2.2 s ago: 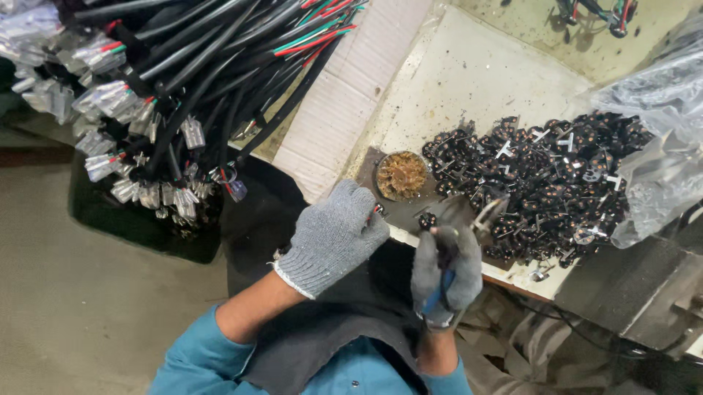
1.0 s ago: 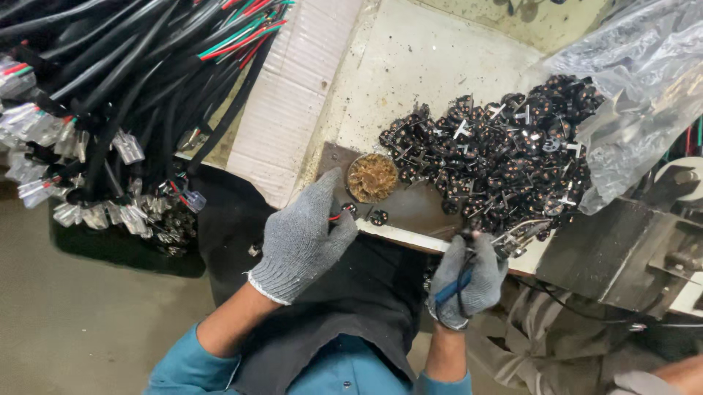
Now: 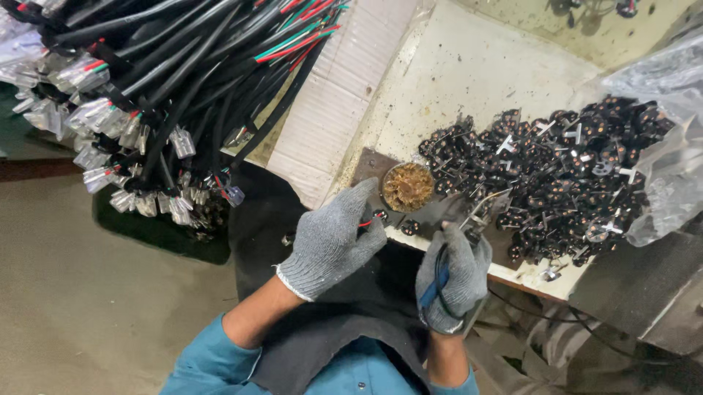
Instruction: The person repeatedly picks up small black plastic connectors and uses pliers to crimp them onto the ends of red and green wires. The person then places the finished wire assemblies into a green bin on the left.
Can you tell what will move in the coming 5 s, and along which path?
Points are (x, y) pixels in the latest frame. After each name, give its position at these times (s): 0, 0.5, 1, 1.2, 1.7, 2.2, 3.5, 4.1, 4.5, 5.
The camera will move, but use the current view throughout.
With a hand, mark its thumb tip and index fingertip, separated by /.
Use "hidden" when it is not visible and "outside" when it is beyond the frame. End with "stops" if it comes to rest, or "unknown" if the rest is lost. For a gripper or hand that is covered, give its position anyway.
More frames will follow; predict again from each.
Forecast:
blue-handled soldering iron: (454, 255) (443, 252) (456, 234) (467, 251) (499, 272) (435, 273) (449, 273) stops
black cable with colored wires: (333, 230) (307, 265) outside outside hidden hidden hidden hidden hidden hidden
black cable with colored wires: hidden hidden hidden hidden (184, 37) (361, 279) (372, 278) (361, 279) (377, 286) (376, 268)
left hand: (379, 224)/(370, 180) (320, 256)/(333, 231) outside (348, 93)/(348, 76) (181, 51)/(175, 48) (376, 292)/(383, 274) (385, 272)/(383, 287) (376, 270)/(386, 266) (386, 288)/(376, 287) (393, 267)/(386, 261)
right hand: (442, 229)/(451, 221) (434, 234)/(435, 224) (446, 218)/(450, 203) (457, 232)/(463, 215) (468, 241)/(480, 224) (425, 275)/(446, 264) (413, 279)/(441, 253) (412, 273)/(447, 249) (416, 268)/(459, 245) (411, 263)/(454, 244)

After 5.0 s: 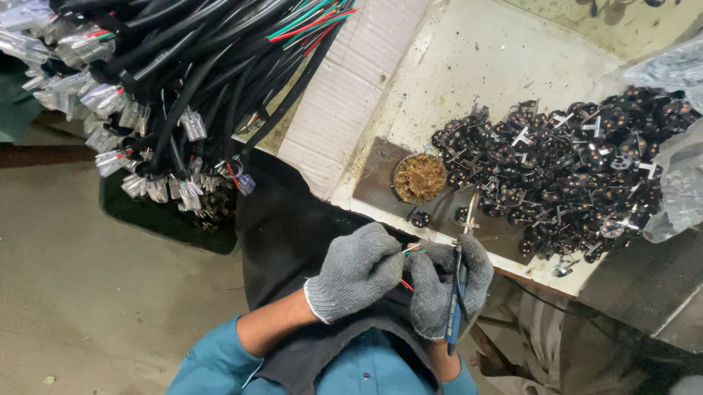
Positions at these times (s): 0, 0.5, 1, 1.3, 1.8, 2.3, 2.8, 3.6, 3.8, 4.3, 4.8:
blue-handled soldering iron: (460, 269) (464, 267) (456, 256) (476, 286) (458, 292) (457, 290) (473, 286) (450, 293) (459, 285) (457, 286) (494, 277)
black cable with colored wires: (384, 261) (368, 235) (362, 223) (377, 241) (389, 243) (388, 240) (390, 242) (391, 247) (391, 241) (392, 241) (391, 236)
left hand: (402, 261)/(396, 254) (390, 233)/(383, 223) (390, 217)/(377, 212) (401, 236)/(391, 228) (409, 244)/(398, 234) (411, 241)/(399, 226) (411, 239)/(398, 230) (412, 247)/(403, 227) (413, 244)/(399, 233) (413, 241)/(399, 230) (415, 234)/(398, 227)
right hand: (420, 257)/(464, 239) (436, 238)/(473, 232) (481, 236)/(460, 218) (453, 256)/(463, 253) (447, 288)/(452, 268) (446, 273)/(444, 260) (460, 282)/(459, 257) (436, 280)/(443, 264) (442, 276)/(448, 258) (441, 275)/(448, 256) (467, 268)/(484, 277)

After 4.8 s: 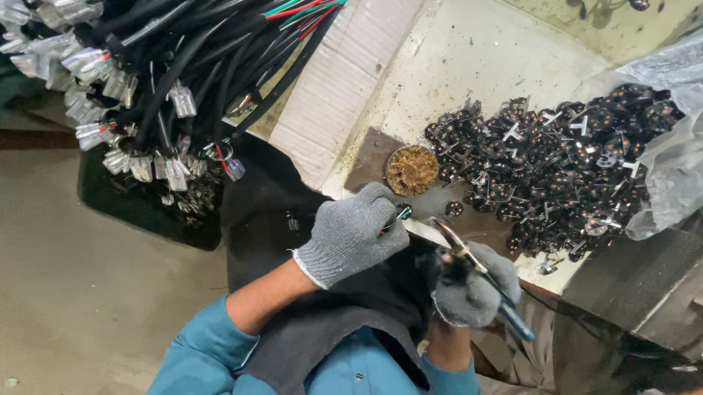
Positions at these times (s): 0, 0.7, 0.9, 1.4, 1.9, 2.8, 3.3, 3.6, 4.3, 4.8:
blue-handled soldering iron: (481, 274) (491, 267) (474, 238) (493, 291) (455, 273) (476, 245) (434, 254) (416, 242) (423, 246) (416, 245)
black cable with colored wires: (381, 230) (383, 233) (385, 232) (384, 232) (381, 244) (359, 211) (355, 231) (360, 226) (372, 227) (367, 218)
small round black connector: (403, 211) (404, 210) (403, 212) (404, 212) (400, 221) (389, 199) (390, 220) (393, 213) (396, 215) (392, 210)
left hand: (405, 229)/(388, 221) (401, 226)/(390, 221) (403, 230)/(392, 221) (401, 231)/(390, 218) (393, 265)/(390, 247) (380, 208)/(372, 201) (378, 225)/(371, 221) (379, 221)/(372, 216) (383, 226)/(376, 218) (386, 212)/(377, 208)
right hand: (455, 265)/(471, 275) (479, 250)/(507, 236) (463, 229)/(493, 212) (486, 278)/(504, 265) (417, 262)/(453, 256) (442, 228)/(465, 229) (394, 250)/(426, 240) (378, 229)/(403, 220) (392, 227)/(411, 221) (387, 226)/(407, 224)

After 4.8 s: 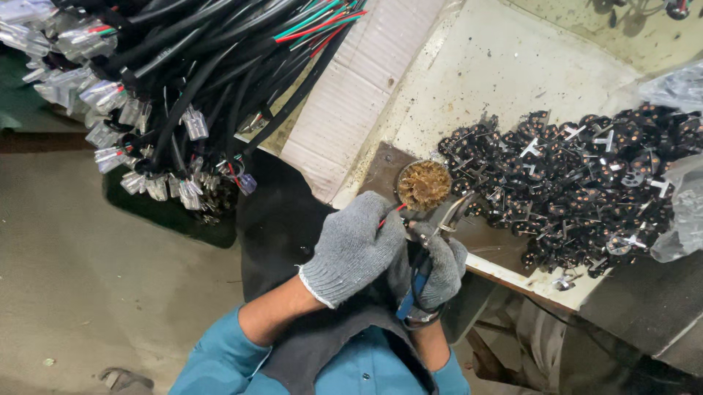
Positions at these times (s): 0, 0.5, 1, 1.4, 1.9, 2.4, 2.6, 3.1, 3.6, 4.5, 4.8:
blue-handled soldering iron: (428, 255) (425, 256) (432, 259) (431, 257) (430, 254) (446, 294) (444, 300) (442, 294) (463, 291) (448, 292) (443, 289)
black cable with colored wires: (379, 226) (382, 220) (379, 238) (382, 238) (384, 238) stops
left hand: (398, 221)/(389, 216) (403, 218)/(384, 215) (402, 235)/(385, 228) (404, 239)/(388, 227) (403, 239)/(388, 228) (408, 246)/(387, 238) (410, 243)/(389, 236) (403, 240)/(384, 231) (405, 243)/(387, 233) (410, 240)/(390, 229) (409, 239)/(389, 231)
right hand: (399, 234)/(419, 233) (402, 237)/(417, 231) (406, 236)/(417, 238) (408, 234)/(420, 235) (411, 236)/(419, 231) (433, 279)/(438, 265) (429, 281)/(434, 268) (434, 279)/(436, 266) (445, 282)/(449, 259) (434, 277)/(437, 264) (431, 274)/(434, 259)

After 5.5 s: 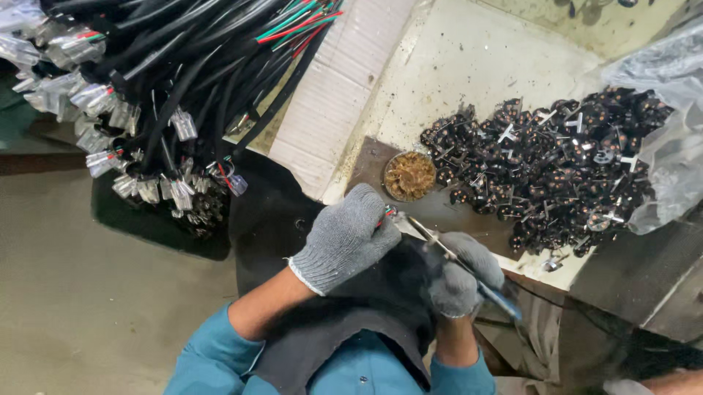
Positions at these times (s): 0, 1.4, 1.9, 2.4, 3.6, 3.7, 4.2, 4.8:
blue-handled soldering iron: (461, 266) (449, 237) (441, 240) (452, 234) (439, 226) (426, 226) (439, 233) (453, 234)
black cable with colored wires: (376, 226) (377, 224) (371, 223) (373, 220) outside outside hidden hidden
bundle of black cables with clear plugs: (167, 71) (167, 71) (167, 71) (167, 71) (167, 71) (167, 71) (167, 71) (143, 3)
left hand: (398, 228)/(379, 217) (396, 224)/(380, 218) (387, 217)/(373, 213) (392, 218)/(376, 212) outside outside (257, 57)/(255, 58) (160, 167)/(12, 165)
right hand: (452, 255)/(444, 240) (422, 216)/(441, 208) (423, 228)/(438, 216) (440, 208)/(449, 197) (411, 202)/(439, 186) (405, 205)/(430, 189) (417, 214)/(437, 198) (441, 211)/(443, 200)

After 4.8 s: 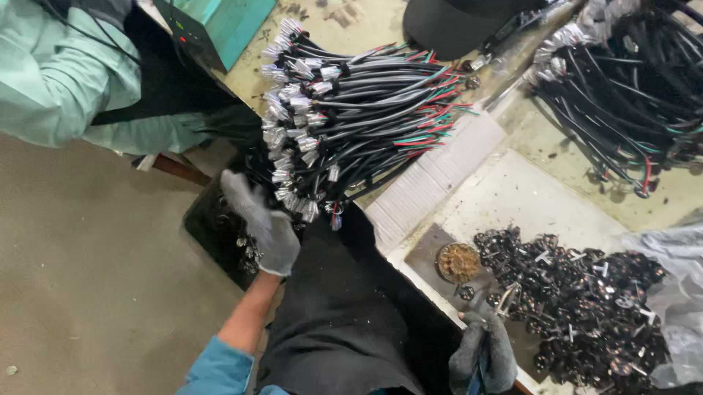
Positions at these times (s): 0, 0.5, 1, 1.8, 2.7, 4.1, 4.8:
blue-handled soldering iron: (483, 346) (483, 343) (531, 374) outside (484, 371) (481, 373) (471, 349)
black cable with colored wires: hidden hidden (392, 149) (397, 346) (415, 335) (416, 341) (427, 292)
bundle of black cables with clear plugs: (351, 121) (367, 120) (380, 135) stops
left hand: (307, 201)/(246, 171) (352, 218)/(302, 180) (388, 167)/(387, 166) (401, 350)/(402, 344) (433, 342)/(434, 338) (434, 338)/(432, 334) (443, 291)/(432, 289)
right hand: (477, 320)/(481, 310) (471, 330)/(482, 316) (504, 351)/(511, 341) (458, 360)/(486, 361) (454, 357)/(501, 355) (442, 345)/(483, 335) (459, 323)/(465, 320)

